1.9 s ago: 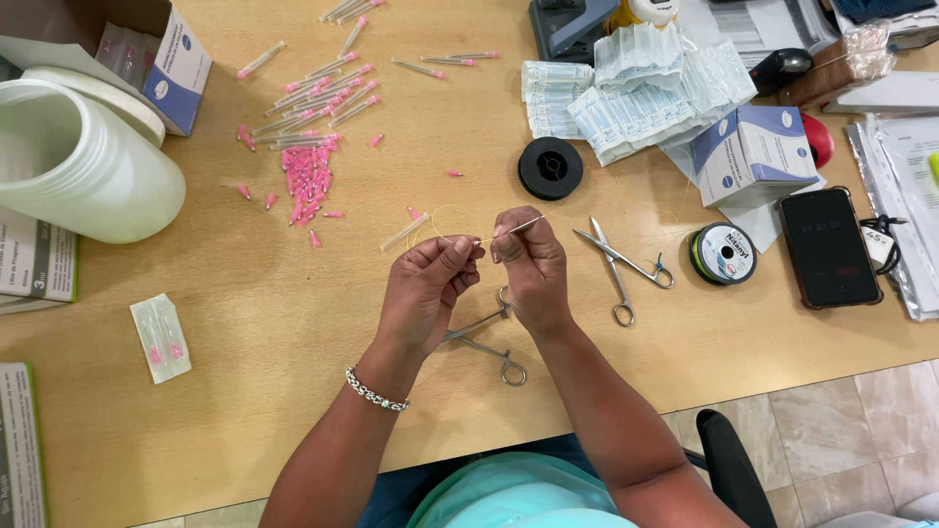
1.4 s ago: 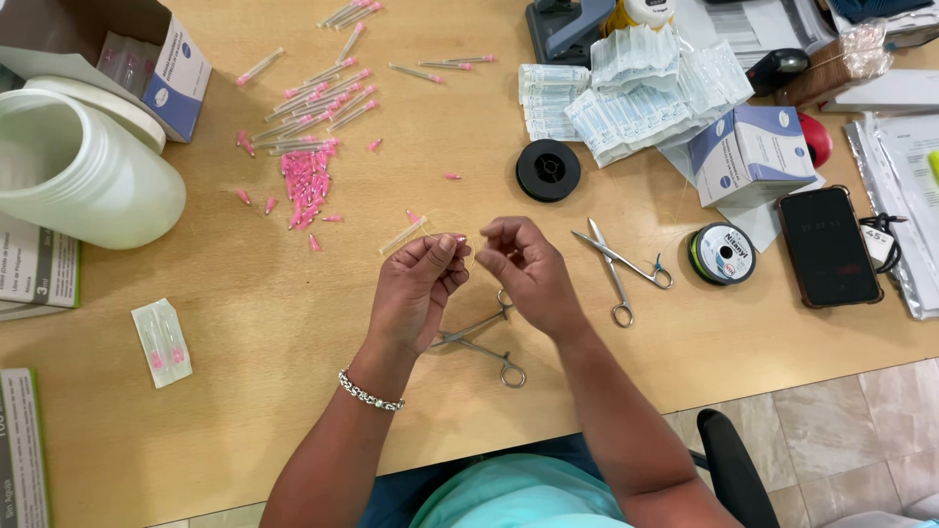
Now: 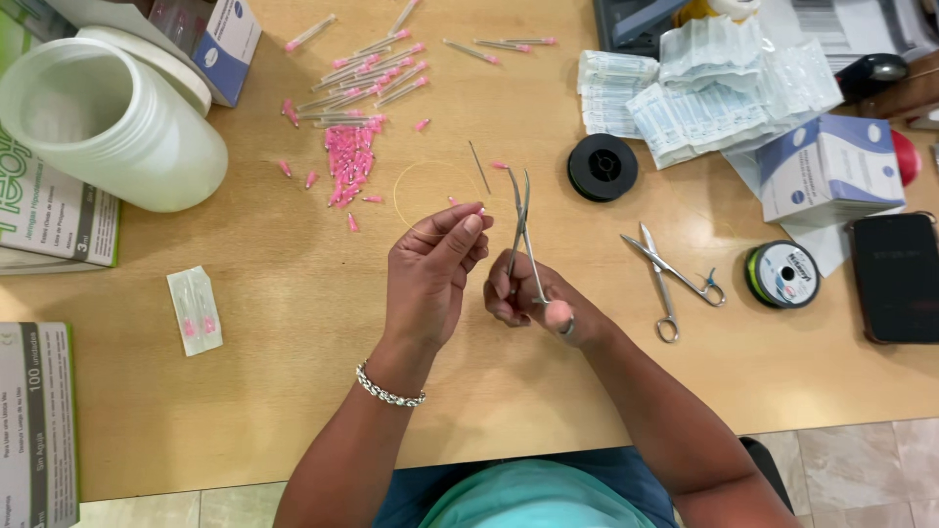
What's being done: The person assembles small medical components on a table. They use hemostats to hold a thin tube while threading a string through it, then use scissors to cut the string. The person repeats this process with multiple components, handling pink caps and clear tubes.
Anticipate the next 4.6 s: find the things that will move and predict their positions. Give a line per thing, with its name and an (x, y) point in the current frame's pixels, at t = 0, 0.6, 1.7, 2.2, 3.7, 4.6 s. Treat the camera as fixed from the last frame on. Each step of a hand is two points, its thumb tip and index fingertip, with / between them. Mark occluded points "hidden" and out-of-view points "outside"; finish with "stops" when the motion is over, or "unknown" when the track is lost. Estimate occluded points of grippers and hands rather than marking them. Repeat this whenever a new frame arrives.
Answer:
curved steel hemostat: (524, 242) (522, 256) (517, 263) stops
thin yellow thread: (436, 186) (461, 202) (464, 214) stops
thin metal needle tube: (480, 167) hidden hidden hidden (498, 202) (501, 188)
left hand: (478, 221)/(481, 206) (507, 239)/(509, 233) (505, 251)/(498, 241) (506, 250)/(499, 240) (509, 251)/(506, 242) (513, 251)/(511, 240)
right hand: (561, 316)/(496, 292) (579, 347)/(502, 320) (578, 349)/(516, 336) (564, 345)/(521, 338) stops

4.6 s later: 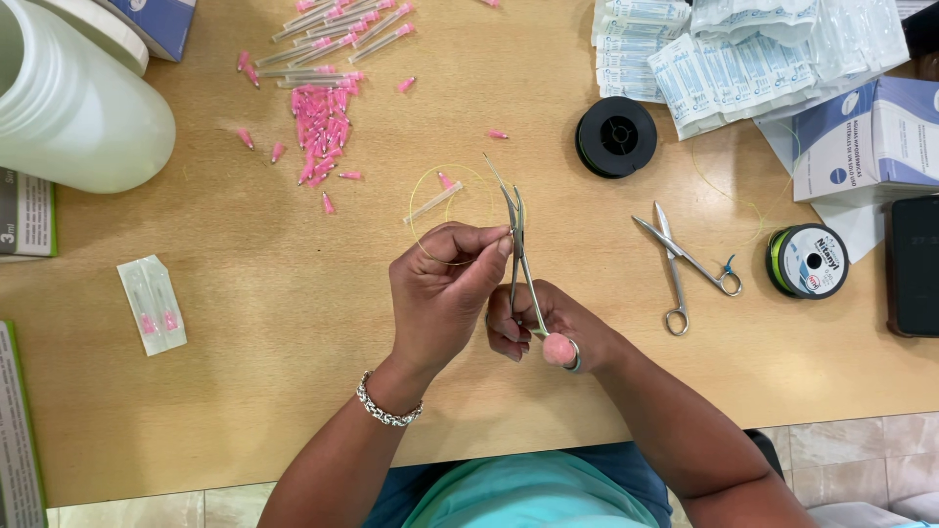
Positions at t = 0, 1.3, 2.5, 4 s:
curved steel hemostat: (521, 260) (519, 259) (502, 318) (507, 322)
thin yellow thread: (455, 205) (455, 203) (431, 186) hidden
thin metal needle tube: (496, 173) (506, 167) (465, 143) hidden
left hand: (509, 248)/(507, 236) (503, 245)/(500, 234) (458, 215)/(457, 206) (256, 161)/(256, 154)
right hand: (569, 363)/(515, 338) (547, 354)/(520, 340) (542, 359)/(531, 292) (890, 242)/(892, 254)

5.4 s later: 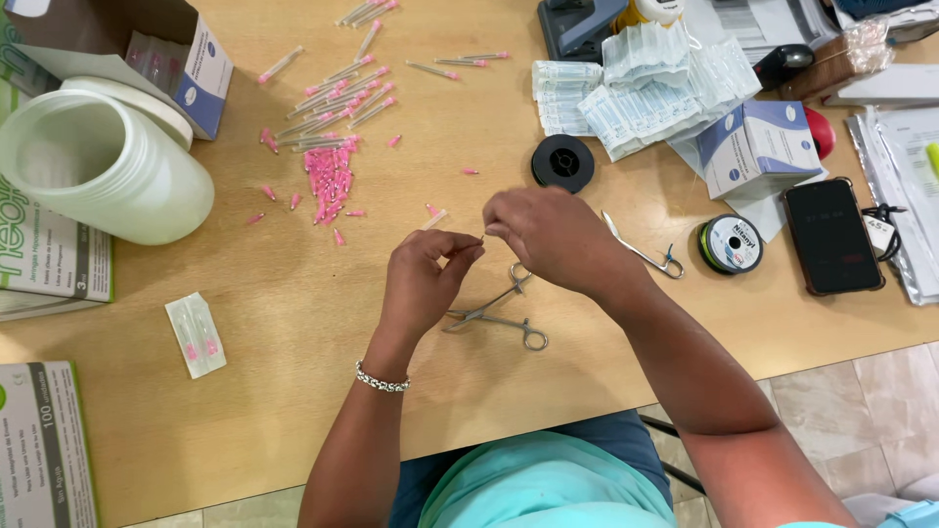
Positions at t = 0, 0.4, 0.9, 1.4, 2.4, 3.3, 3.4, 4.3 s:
thin yellow thread: (487, 235) (489, 231) (501, 230) (497, 230) (492, 216) stops
left hand: (479, 251)/(480, 245) (483, 251)/(484, 247) (496, 263)/(496, 256) (494, 268)/(490, 258) (494, 271)/(489, 261) stops
right hand: (490, 228)/(502, 222) (492, 229)/(484, 226) (494, 233)/(496, 238) (495, 235)/(492, 238) (494, 236)/(492, 240) (493, 239)/(494, 246) (493, 240)/(495, 248) (501, 233)/(499, 242)

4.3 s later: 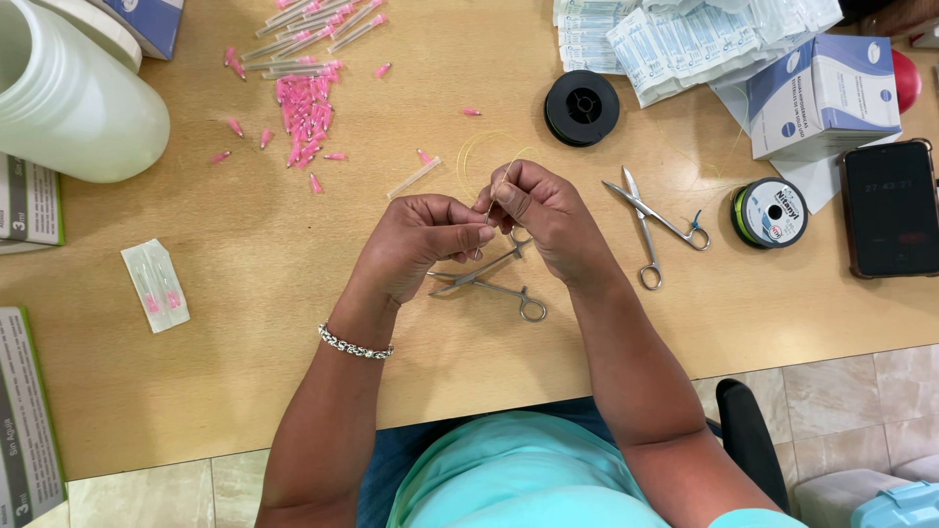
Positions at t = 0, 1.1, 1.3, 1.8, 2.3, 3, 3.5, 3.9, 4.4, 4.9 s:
thin metal needle tube: (481, 239) (481, 242) (483, 238) (484, 236) (483, 235) (484, 232) (488, 225) (488, 222) (489, 222) (461, 203)

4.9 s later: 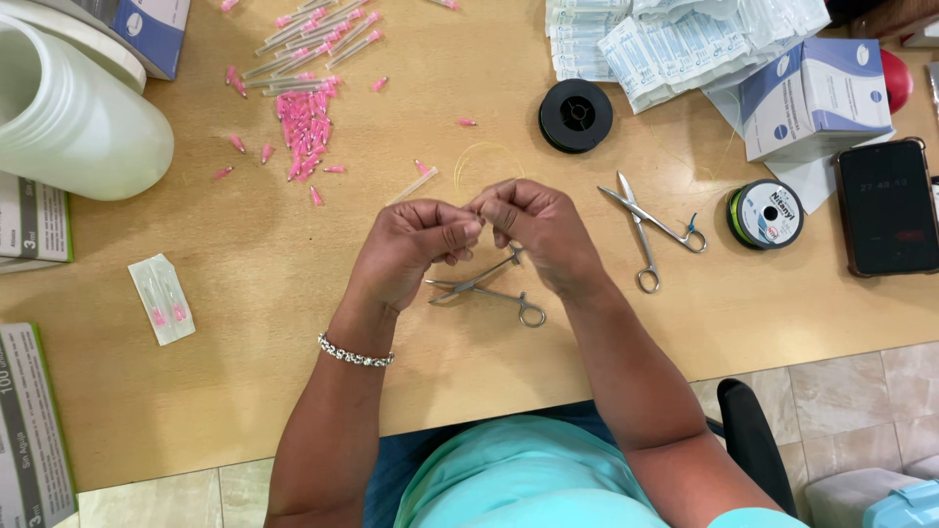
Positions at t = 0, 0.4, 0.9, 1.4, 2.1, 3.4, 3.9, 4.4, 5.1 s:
curved steel hemostat: (489, 287) (486, 288) (498, 296) (512, 238) (476, 217) (490, 299) hidden hidden (470, 201)
thin yellow thread: (486, 169) (463, 164) (458, 162) (458, 162) (468, 179) (410, 162) (447, 142) (447, 139) (456, 146)
thin metal needle tube: (457, 211) (435, 197) (430, 191) (434, 196) hidden hidden hidden hidden (433, 172)
left hand: (477, 229)/(473, 222) (431, 180)/(435, 181) (428, 178)/(429, 178) (436, 184)/(435, 181) (465, 204)/(459, 194) (398, 173)/(396, 161) (392, 161)/(390, 154) (417, 173)/(412, 160) (444, 187)/(439, 178)
right hand: (484, 206)/(480, 202) (524, 320)/(516, 283) (546, 321)/(543, 290) (508, 306)/(498, 278) (533, 254)/(474, 276) (496, 360)/(506, 333) outside/(483, 465) unknown

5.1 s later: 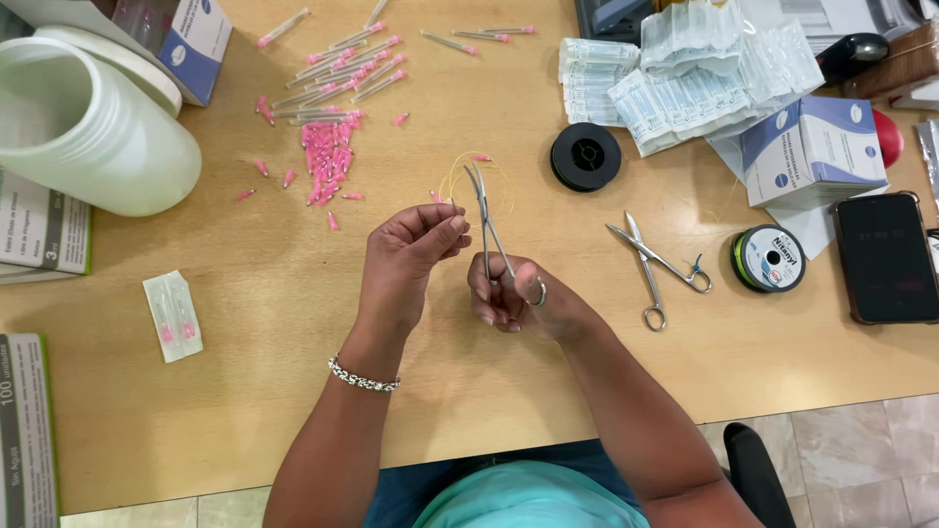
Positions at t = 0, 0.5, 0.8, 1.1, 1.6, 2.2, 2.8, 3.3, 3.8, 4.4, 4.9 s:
thin yellow thread: (477, 183) (476, 190) (475, 191) (475, 193) (477, 196) (476, 198) (479, 200) (482, 201) (484, 200) (481, 204) (488, 204)
thin metal needle tube: (453, 207) (457, 215) (477, 217) (474, 216) (477, 219) (472, 221) (475, 222) (469, 217) (471, 217) (471, 217) (460, 214)
left hand: (463, 222)/(458, 213) (465, 225)/(462, 217) (482, 238)/(480, 229) (476, 234)/(476, 224) (479, 238)/(478, 224) (476, 239)/(472, 227) (482, 243)/(479, 230) (472, 240)/(471, 221) (468, 243)/(469, 220) (468, 243)/(468, 219) (460, 229)/(464, 211)
right hand: (533, 262)/(481, 295) (563, 259)/(497, 300) (552, 260)/(493, 302) (553, 261)/(493, 306) (561, 264)/(485, 308) (572, 266)/(489, 313) (564, 264)/(490, 312) (547, 263)/(499, 309) (547, 259)/(502, 309) (505, 284)/(521, 314) (543, 262)/(488, 312)

